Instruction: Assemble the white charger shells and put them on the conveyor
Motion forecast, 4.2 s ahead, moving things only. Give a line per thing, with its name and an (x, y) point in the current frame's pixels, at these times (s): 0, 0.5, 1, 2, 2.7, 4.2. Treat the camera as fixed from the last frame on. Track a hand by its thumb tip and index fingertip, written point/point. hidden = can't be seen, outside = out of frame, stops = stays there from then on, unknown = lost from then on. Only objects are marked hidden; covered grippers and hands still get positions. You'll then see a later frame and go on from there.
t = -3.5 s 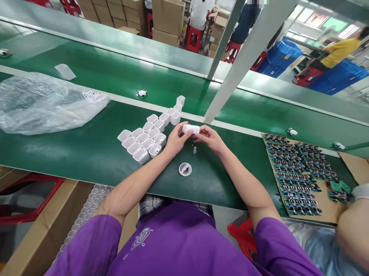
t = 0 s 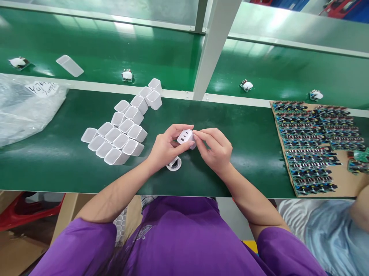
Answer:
white charger shell: (186, 139) (192, 134) (182, 133) (184, 139) (185, 138) (179, 138)
left hand: (194, 143)/(191, 128) (191, 137)/(198, 131) (181, 130)/(191, 131) (189, 137)/(185, 130) (188, 141)/(189, 131) (182, 134)/(181, 131)

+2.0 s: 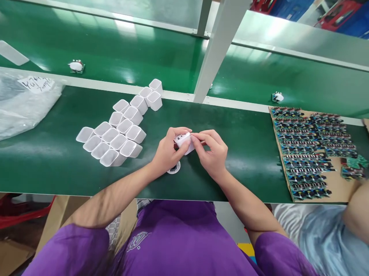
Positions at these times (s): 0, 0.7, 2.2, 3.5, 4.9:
round white plastic cap tool: (174, 168) (174, 168) (174, 168) (174, 168) (205, 144)
left hand: (190, 141)/(185, 133) (189, 145)/(190, 135) (183, 138)/(181, 134) (187, 143)/(185, 141) (190, 146)/(190, 141)
right hand: (194, 137)/(189, 138) (194, 139)/(189, 138) (190, 144)/(183, 137) (189, 145)/(186, 143) (201, 140)/(205, 136)

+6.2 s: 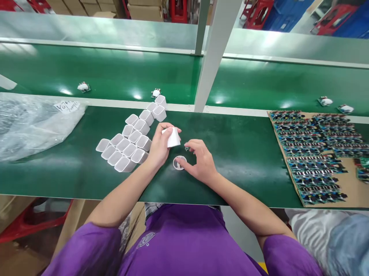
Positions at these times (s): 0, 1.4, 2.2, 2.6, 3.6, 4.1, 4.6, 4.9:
white charger shell: (172, 137) (58, 86) stops
white charger shell: (160, 113) (159, 114) (185, 132) (192, 152) (190, 147) (186, 144) (186, 149) (187, 149)
left hand: (175, 128)/(173, 129) (164, 122)/(161, 111) (180, 133)/(176, 129) (197, 160)/(196, 144) (197, 157)/(190, 142) (193, 152)/(185, 138) (190, 149)/(187, 146) (191, 150)/(187, 148)
right hand: (175, 159)/(178, 146) (188, 142)/(186, 144) (196, 139)/(195, 141) (200, 145)/(197, 147) (199, 149)/(194, 150) (197, 151)/(188, 148) (191, 151)/(187, 147) (190, 152)/(188, 149)

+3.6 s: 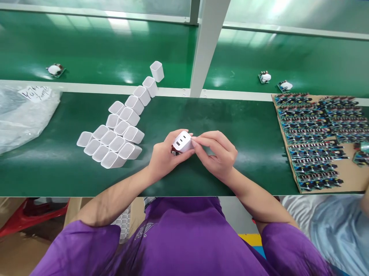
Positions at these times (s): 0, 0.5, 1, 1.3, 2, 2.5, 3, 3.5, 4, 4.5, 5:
white charger shell: (183, 143) (177, 140) (173, 151) (174, 153) hidden (171, 144) (242, 76) (228, 74) stops
white charger shell: (150, 86) (150, 86) (150, 86) (150, 86) (150, 86) (150, 86) (150, 86) (150, 86) (151, 89) (170, 96) (178, 145)
left hand: (193, 149)/(186, 133) (188, 144)/(180, 129) (185, 142)/(182, 137) (186, 142)/(182, 140) (187, 145)/(183, 141) (178, 127)/(185, 131) (166, 117)/(174, 122) (163, 121)/(168, 120) (153, 86)/(145, 75) (170, 107)/(166, 86) (181, 153)/(188, 136)
right hand: (196, 142)/(189, 142) (193, 143)/(182, 141) (186, 144)/(182, 139) (185, 146)/(183, 141) (186, 146)/(184, 144) (180, 144)/(184, 125) (239, 81)/(246, 65) (196, 131)/(193, 129) (197, 135)/(195, 140) (196, 131)/(196, 136) (193, 134)/(188, 134)

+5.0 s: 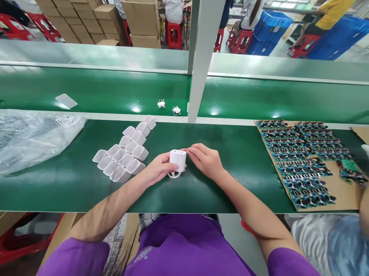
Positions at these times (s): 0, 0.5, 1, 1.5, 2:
white charger shell: (178, 160) (179, 159) (170, 148) stops
left hand: (180, 166)/(185, 152) (179, 161)/(185, 154) (171, 150)/(173, 146) (171, 150)/(169, 144) (171, 149)/(170, 144)
right hand: (189, 151)/(186, 151) (189, 151)/(184, 151) (189, 154)/(185, 155) (183, 163)/(184, 168) (185, 164)/(185, 164)

